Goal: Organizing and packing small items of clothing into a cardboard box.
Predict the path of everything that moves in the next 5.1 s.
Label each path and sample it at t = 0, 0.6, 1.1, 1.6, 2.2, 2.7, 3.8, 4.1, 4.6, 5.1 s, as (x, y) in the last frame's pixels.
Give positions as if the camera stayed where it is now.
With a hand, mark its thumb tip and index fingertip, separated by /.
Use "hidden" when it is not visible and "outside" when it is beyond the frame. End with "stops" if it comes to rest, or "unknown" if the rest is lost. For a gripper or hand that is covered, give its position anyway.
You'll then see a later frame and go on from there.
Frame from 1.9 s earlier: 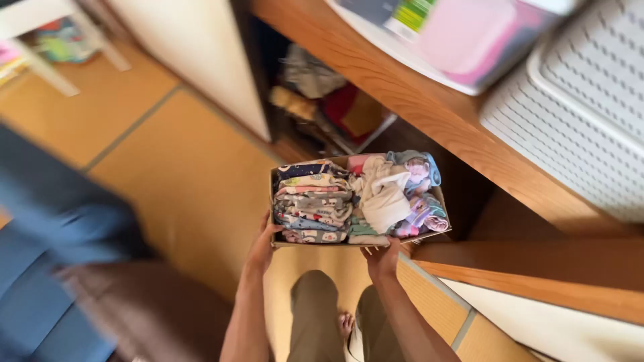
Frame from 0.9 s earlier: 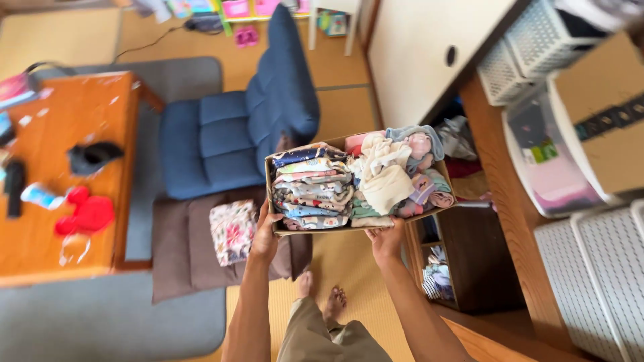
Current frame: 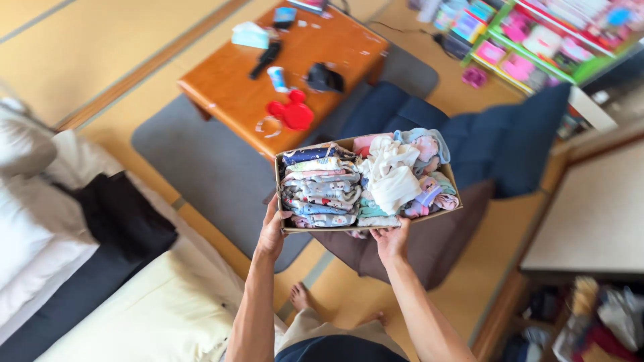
cardboard box of small clothes: (367, 183) (364, 271) outside outside outside outside (215, 237) (214, 184) (215, 114) (210, 78)
left hand: (287, 213)/(280, 193) (270, 356)/(254, 314) outside outside outside outside (116, 314)/(118, 293) (131, 244)/(133, 232) (140, 149)/(144, 145) (145, 107)/(147, 106)
right hand: (401, 215)/(389, 210) (416, 296)/(399, 290) outside outside outside outside (266, 256)/(256, 256) (262, 200)/(254, 205) (255, 133)/(249, 139) (247, 94)/(241, 100)

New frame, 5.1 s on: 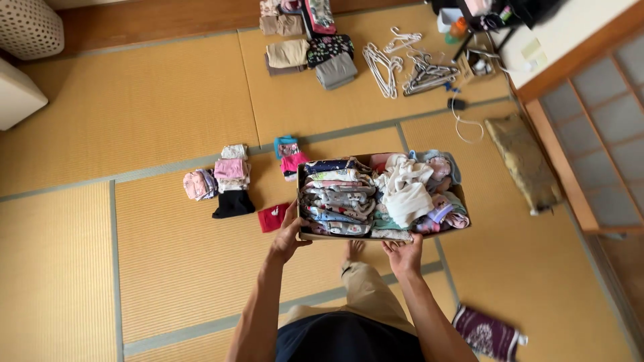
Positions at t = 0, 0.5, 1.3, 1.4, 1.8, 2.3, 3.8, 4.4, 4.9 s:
cardboard box of small clothes: (381, 197) (372, 135) (352, 99) (351, 95) (350, 99) (348, 100) (337, 100) (340, 93) (340, 93)
long white socks: (408, 203) (408, 203) (408, 203) (408, 203) (408, 203) (408, 203) (347, 92) (345, 91) (339, 82)
left hand: (304, 220)/(297, 199) (312, 158)/(303, 143) (312, 111)/(310, 102) (311, 103)/(310, 91) (313, 103)/(307, 89) (314, 110)/(303, 99) (341, 98)/(342, 90) (341, 96)/(339, 91) (339, 83)/(339, 80)
right hand: (413, 230)/(398, 224) (401, 157)/(389, 157) (367, 113)/(361, 114) (366, 109)/(359, 111) (363, 116)/(358, 118) (363, 115)/(356, 122) (345, 114)/(344, 118) (346, 94)/(348, 93) (343, 81)/(344, 77)

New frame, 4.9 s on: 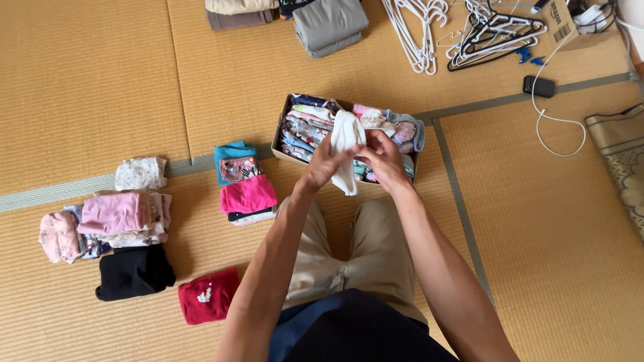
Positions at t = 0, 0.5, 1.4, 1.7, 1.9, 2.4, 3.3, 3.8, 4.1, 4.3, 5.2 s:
long white socks: (347, 144) (352, 150) (326, 172) (330, 162) (330, 157) (355, 141) (363, 129) (371, 135) (380, 134) (384, 143) (378, 141)
left hand: (348, 145)/(346, 134) (357, 168)/(344, 156) (343, 138)/(336, 131) (315, 128)/(320, 124) (308, 129)/(311, 121) (341, 144)/(337, 138) (363, 145)/(355, 137) (357, 169)/(351, 161) (355, 174)/(348, 174) (353, 179)/(347, 183) (335, 178)/(344, 175)
right hand: (356, 146)/(359, 134) (365, 139)/(368, 133) (345, 151)/(351, 144) (329, 170)/(335, 152) (337, 165)/(339, 160) (359, 133)/(356, 110) (373, 102)/(381, 95) (406, 83)/(415, 79) (423, 80)/(433, 77) (441, 83)/(450, 81) (420, 121)/(423, 115)

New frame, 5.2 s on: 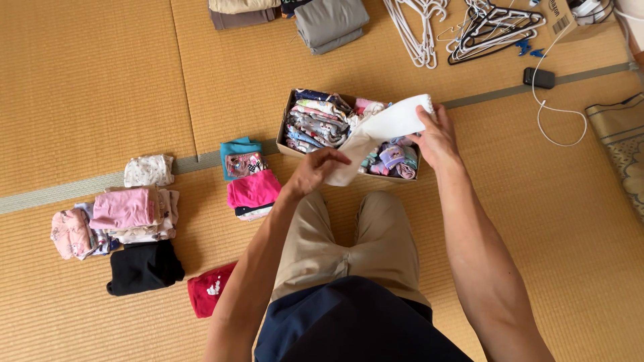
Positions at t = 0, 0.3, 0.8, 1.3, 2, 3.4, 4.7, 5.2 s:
long white socks: (378, 129) (382, 123) (375, 131) (372, 135) (350, 153) (349, 150) (335, 164) (331, 165)
left hand: (337, 164)/(345, 162) (354, 164)/(359, 147) (354, 147)/(350, 145) (350, 154)/(340, 159) (344, 147)/(331, 143) (362, 153)/(347, 127) (341, 144)/(349, 147) (333, 143)/(344, 144)
right hand: (419, 108)/(422, 103) (416, 102)/(412, 97) (403, 101)/(388, 101) (403, 106)/(388, 104) (355, 144)/(361, 135) (361, 152)/(359, 134) (355, 151)/(351, 143) (347, 154)/(337, 145)

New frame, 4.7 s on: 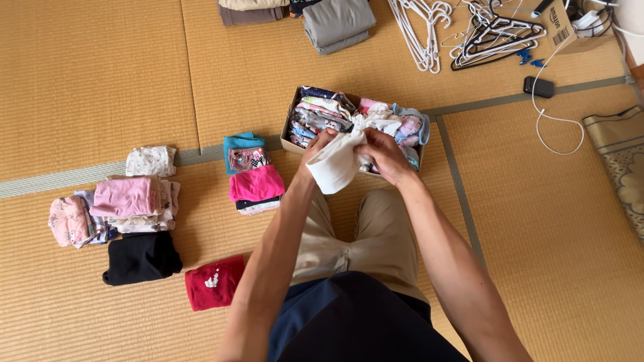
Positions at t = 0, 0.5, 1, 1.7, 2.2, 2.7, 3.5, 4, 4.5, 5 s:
long white socks: (337, 162) (333, 162) (341, 159) (345, 149) (342, 156) (356, 144) (362, 146) (370, 156) (380, 164) (382, 156)
left hand: (344, 142)/(351, 145) (336, 141)/(347, 142) (315, 132)/(333, 134) (341, 146)/(328, 139) (342, 146)/(350, 133) (329, 136)/(325, 125) (331, 155)/(322, 150) (356, 180)/(347, 179) (348, 197)/(368, 190) (365, 177)/(358, 177)
right hand: (358, 149)/(354, 142) (349, 152)/(340, 143) (349, 153)/(351, 141) (352, 153)/(360, 136) (357, 152)/(358, 137) (359, 144)/(371, 131) (397, 132)/(399, 123) (391, 138)/(390, 133) (404, 131)/(396, 126) (402, 131)/(391, 125)

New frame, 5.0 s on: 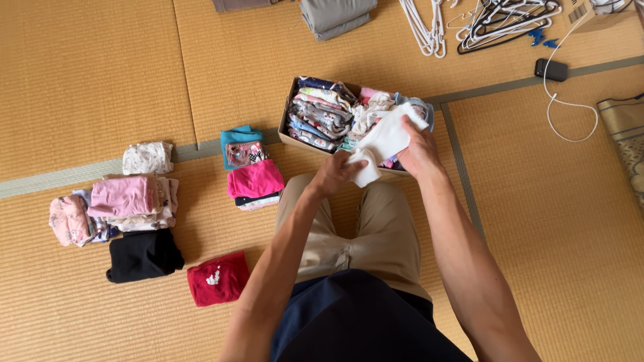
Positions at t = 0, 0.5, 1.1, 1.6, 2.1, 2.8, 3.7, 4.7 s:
long white socks: (383, 142) (360, 141) (362, 152) (353, 147) (351, 148) (346, 164) (348, 143) (363, 160)
left hand: (365, 164)/(358, 163) (352, 148)/(331, 142) (355, 150)/(347, 139) (352, 149)/(339, 129) (354, 154)/(345, 134) (342, 149)/(349, 148) (331, 142)/(324, 140) (353, 158)/(355, 161)
right hand: (404, 116)/(393, 109) (369, 132)/(366, 121) (374, 136)/(364, 134) (356, 148)/(360, 136) (359, 157)/(365, 137) (360, 165)/(354, 150) (354, 147)/(363, 130) (365, 164)/(366, 144)

